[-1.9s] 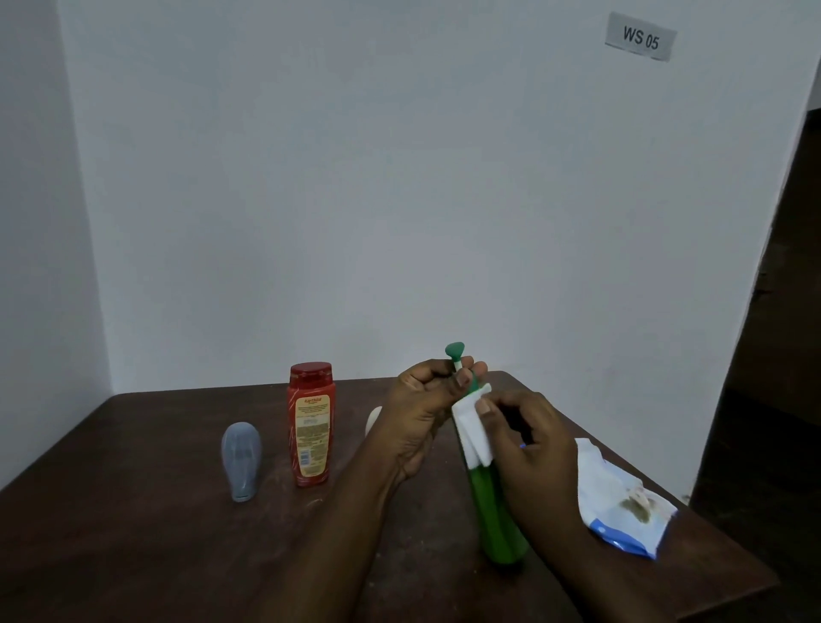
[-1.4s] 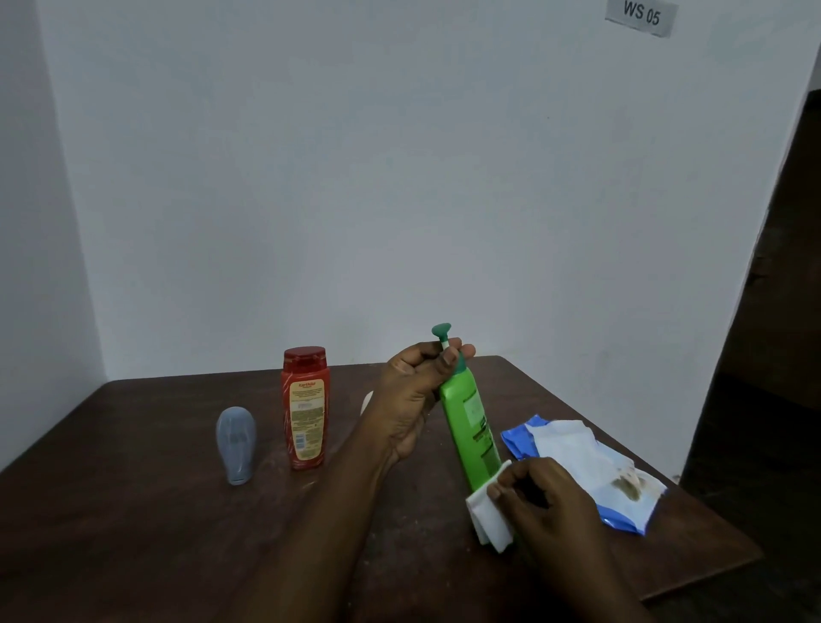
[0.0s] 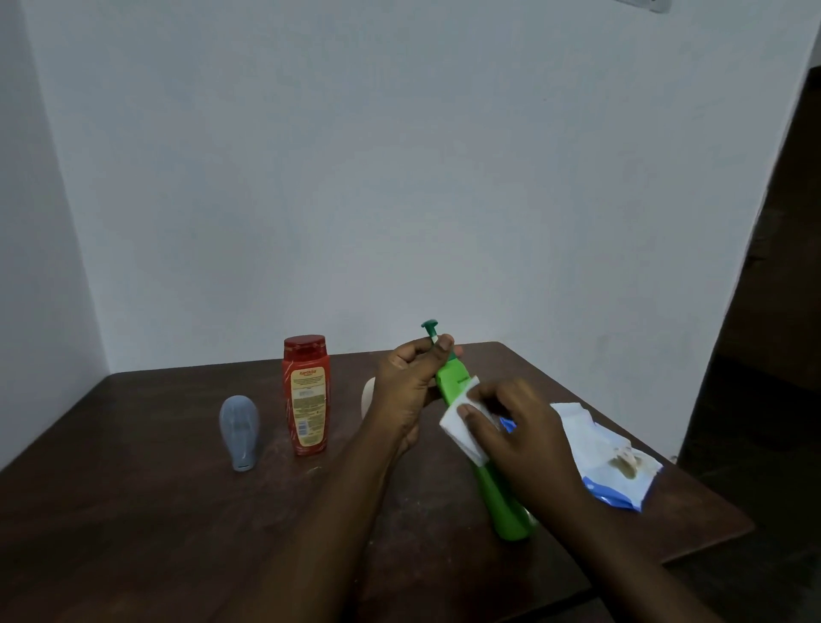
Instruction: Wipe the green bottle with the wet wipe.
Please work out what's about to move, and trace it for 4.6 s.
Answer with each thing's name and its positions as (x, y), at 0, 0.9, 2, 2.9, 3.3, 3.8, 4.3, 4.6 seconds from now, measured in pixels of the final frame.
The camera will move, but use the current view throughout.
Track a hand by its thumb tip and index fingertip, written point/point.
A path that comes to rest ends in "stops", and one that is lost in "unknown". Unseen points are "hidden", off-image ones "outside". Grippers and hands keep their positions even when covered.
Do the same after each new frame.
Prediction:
green pump bottle: (480, 452) (462, 425) (469, 426) (450, 446) (423, 420) (433, 428) (430, 432) (428, 418)
folded white wet wipe: (463, 424) (480, 446) (491, 452) (457, 434) (429, 387) (436, 395) (434, 392) (438, 387)
left hand: (450, 340)/(454, 348) (443, 332)/(447, 353) (447, 334)/(448, 356) (417, 317)/(414, 357) (404, 311)/(411, 331) (411, 298)/(423, 319) (410, 332)/(411, 325) (408, 344)/(414, 333)
right hand: (466, 411)/(471, 404) (470, 441)/(482, 435) (476, 454)/(487, 434) (455, 423)/(451, 400) (413, 355)/(409, 368) (434, 360)/(413, 378) (435, 362)/(420, 367) (439, 357)/(426, 362)

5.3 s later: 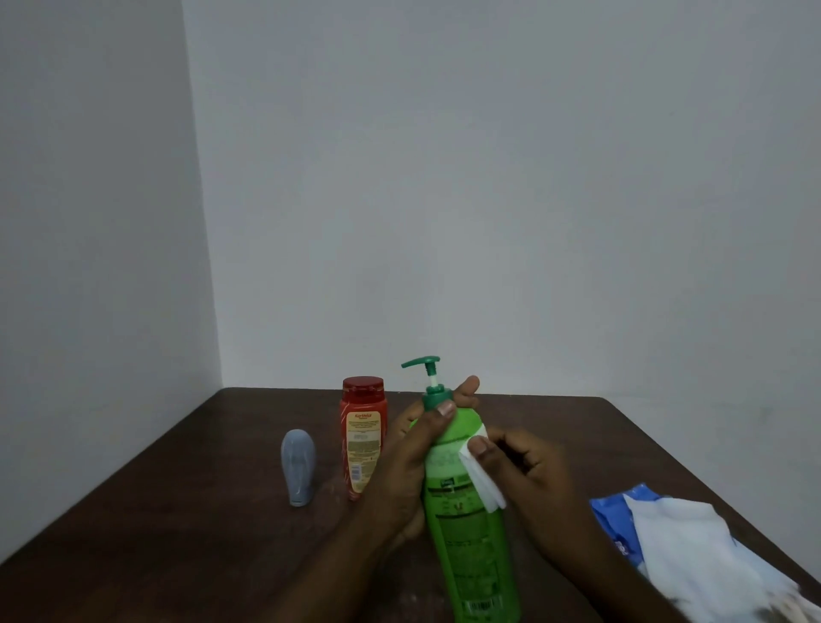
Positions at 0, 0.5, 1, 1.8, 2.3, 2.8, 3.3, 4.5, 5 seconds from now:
green pump bottle: (464, 511) (451, 512) (443, 503) (446, 484) (452, 480) (445, 472) (453, 503) hidden hidden
folded white wet wipe: (482, 474) (515, 616) (463, 486) (516, 570) (495, 562) (501, 554) (437, 592) hidden hidden
left hand: (464, 407)/(475, 401) (436, 385)/(457, 392) (420, 382)/(445, 386) (413, 376)/(428, 384) (420, 376)/(432, 389) (417, 375)/(428, 389) (417, 377)/(436, 386) unknown
right hand: (478, 441)/(462, 449) (498, 560)/(490, 583) (461, 439)/(475, 505) (527, 571)/(511, 557) (472, 583)/(523, 538) (464, 572)/(515, 516) (512, 511)/(434, 551) unknown

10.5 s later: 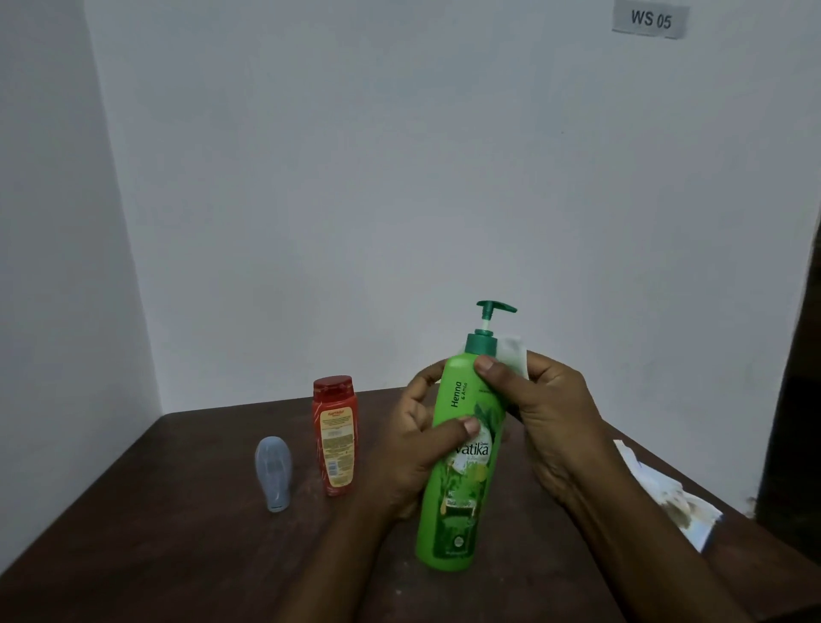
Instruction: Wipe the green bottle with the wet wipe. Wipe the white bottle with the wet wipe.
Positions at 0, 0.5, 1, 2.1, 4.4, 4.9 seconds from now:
green pump bottle: (463, 452) (460, 445) (456, 438) (475, 454) hidden (460, 412)
folded white wet wipe: (511, 358) (510, 369) (510, 379) (546, 351) hidden hidden

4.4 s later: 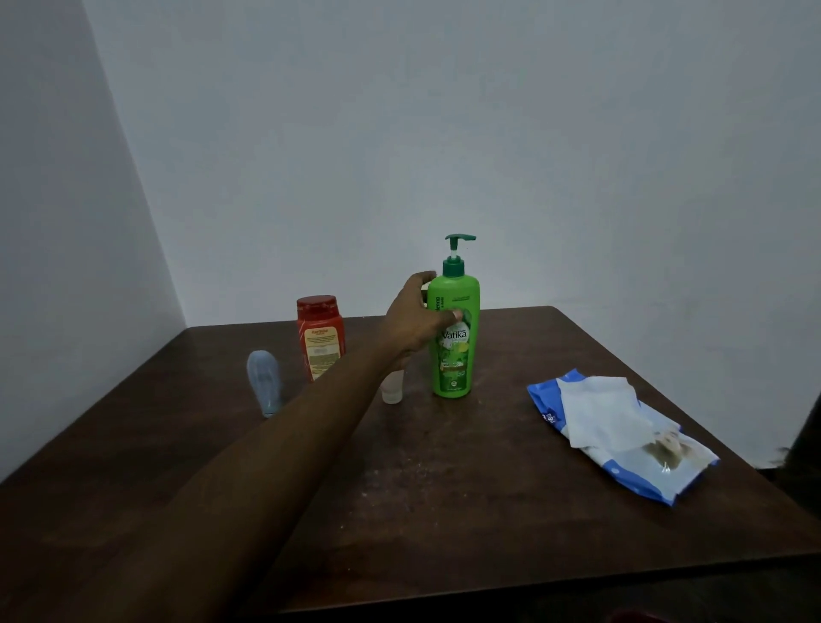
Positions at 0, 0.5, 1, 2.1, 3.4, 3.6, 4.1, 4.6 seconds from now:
folded white wet wipe: hidden hidden hidden (434, 292) (438, 309) (408, 335) stops
small white bottle: (393, 384) (393, 384) (393, 384) (391, 359) (409, 321) (411, 316) (408, 315) (406, 307)

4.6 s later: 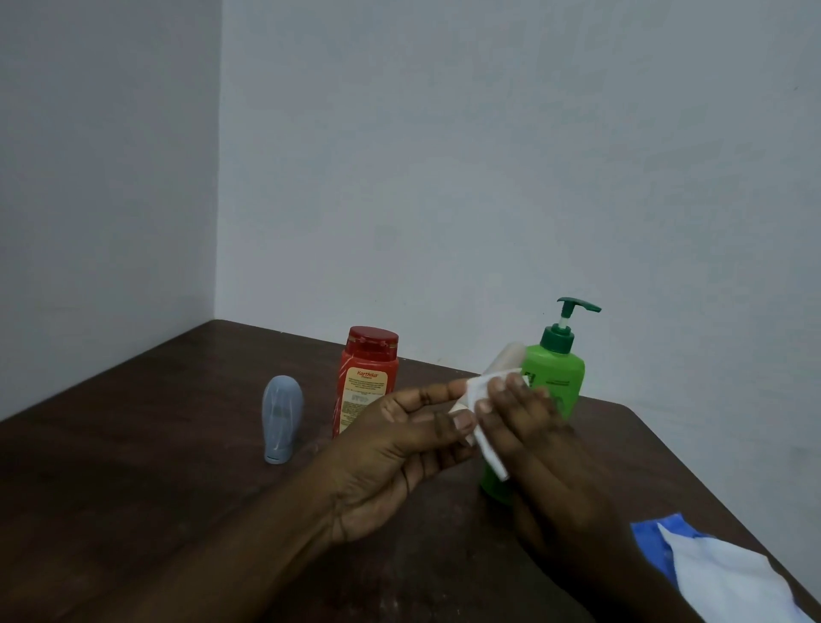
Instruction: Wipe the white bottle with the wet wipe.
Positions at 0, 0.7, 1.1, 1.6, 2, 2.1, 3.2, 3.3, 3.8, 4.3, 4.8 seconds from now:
folded white wet wipe: (489, 416) (527, 396) (496, 408) (486, 417) (496, 417) (502, 415) (531, 401) (506, 407) (513, 414) (547, 412) (543, 400)
small white bottle: (495, 378) (489, 396) (480, 394) (478, 404) (476, 402) (478, 401) (498, 398) (486, 413) (488, 413) (511, 417) (510, 410)
left hand: (467, 427)/(479, 395) (474, 442)/(454, 381) (474, 432)/(462, 386) (481, 430)/(467, 388) (486, 433)/(468, 385) (484, 435)/(464, 386) (488, 443)/(476, 415) (485, 439)/(486, 417) (473, 438)/(486, 417) (491, 454)/(496, 432) (485, 432)/(484, 390)
right hand: (516, 447)/(491, 399) (557, 430)/(527, 375) (523, 442)/(498, 388) (512, 451)/(486, 393) (522, 449)/(491, 397) (532, 437)/(504, 396) (550, 434)/(526, 388) (525, 448)/(501, 404) (535, 445)/(510, 402) (572, 433)/(539, 391) (569, 429)/(546, 378)

